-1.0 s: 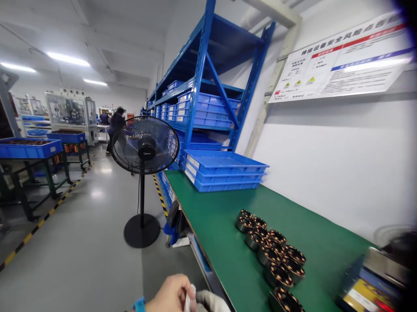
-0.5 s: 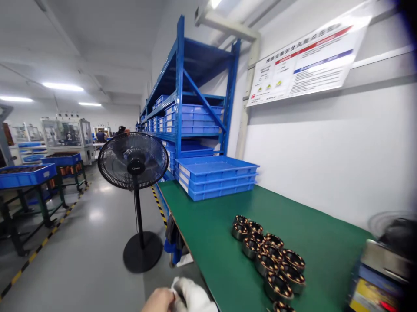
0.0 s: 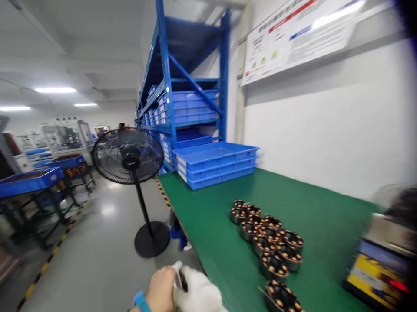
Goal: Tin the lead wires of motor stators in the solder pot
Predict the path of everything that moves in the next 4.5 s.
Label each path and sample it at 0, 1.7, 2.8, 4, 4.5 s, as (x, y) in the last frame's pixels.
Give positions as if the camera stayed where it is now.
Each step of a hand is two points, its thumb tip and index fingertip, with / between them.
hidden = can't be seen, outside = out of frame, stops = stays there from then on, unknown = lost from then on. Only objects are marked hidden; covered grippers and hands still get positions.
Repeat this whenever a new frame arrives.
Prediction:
copper-wound motor stator: (283, 297) (283, 297) outside outside outside
right hand: (180, 287)/(177, 273) outside outside outside outside

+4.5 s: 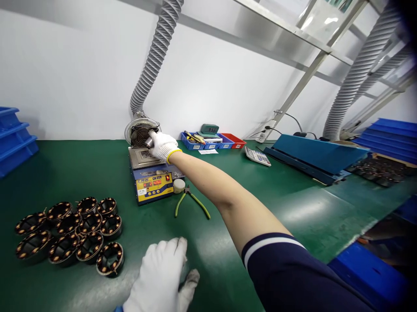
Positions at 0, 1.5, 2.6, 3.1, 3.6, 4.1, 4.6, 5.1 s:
copper-wound motor stator: (150, 141) (163, 142) (153, 141) (154, 138) (195, 165) (223, 212) stops
copper-wound motor stator: (110, 258) (107, 258) (155, 239) (157, 247) (165, 246) (164, 234) (170, 233) (177, 223)
left hand: (186, 270)/(185, 241) (155, 249)/(142, 221) (160, 256)/(157, 239) (155, 253)/(150, 221) (171, 252)/(165, 236) (178, 239)/(164, 215) (175, 245)/(171, 238) (169, 228)/(163, 229)
right hand: (151, 150)/(150, 138) (159, 148)/(162, 137) (150, 145)/(151, 140) (149, 144)/(151, 137) (197, 162)/(193, 166) (195, 229)/(191, 208) (172, 244)/(173, 213) (177, 235)/(178, 207)

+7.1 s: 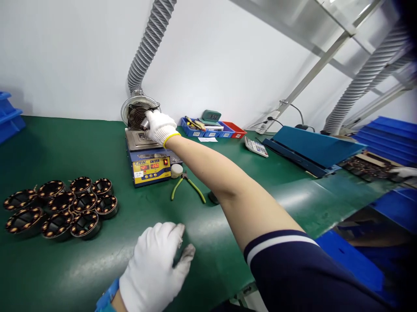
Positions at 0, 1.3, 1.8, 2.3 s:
copper-wound motor stator: (147, 121) (140, 213) (156, 124) (148, 124)
copper-wound motor stator: (106, 206) (106, 206) (104, 204) (160, 214)
left hand: (185, 243)/(183, 230) (159, 216)/(148, 197) (138, 212)/(123, 193) (160, 229)/(156, 216)
right hand: (147, 132)/(148, 119) (140, 200)/(143, 217) (150, 127)/(155, 119) (144, 132)/(149, 122)

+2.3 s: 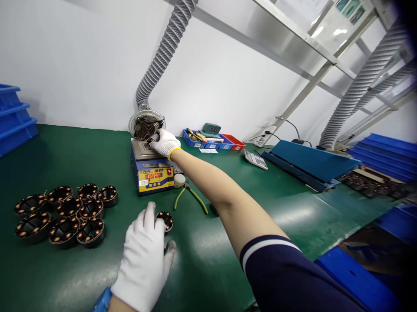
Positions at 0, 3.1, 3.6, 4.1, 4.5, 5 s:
copper-wound motor stator: (155, 135) (232, 209) stops
copper-wound motor stator: (164, 223) (164, 232) (161, 229) (184, 211) (172, 195) (169, 184)
left hand: (164, 238)/(160, 225) (174, 241)/(167, 219) (168, 233)/(163, 205) unknown
right hand: (151, 142)/(155, 133) (178, 263)/(171, 227) (168, 237)/(165, 207) (183, 222)/(185, 197) (172, 206)/(175, 181) (167, 193)/(170, 170)

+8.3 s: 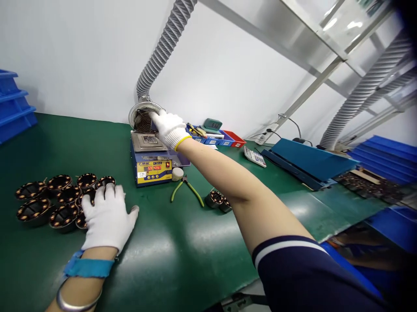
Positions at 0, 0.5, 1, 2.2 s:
copper-wound motor stator: (155, 122) (152, 121) (171, 126) (150, 128)
copper-wound motor stator: (106, 185) (106, 185) (106, 185) (129, 195)
left hand: (132, 203)/(119, 187) (133, 203)/(121, 187) (130, 199)/(119, 184) (146, 208)/(139, 189)
right hand: (160, 126)/(151, 116) (154, 124)/(148, 123) (173, 124)/(172, 125) (146, 132)/(152, 126)

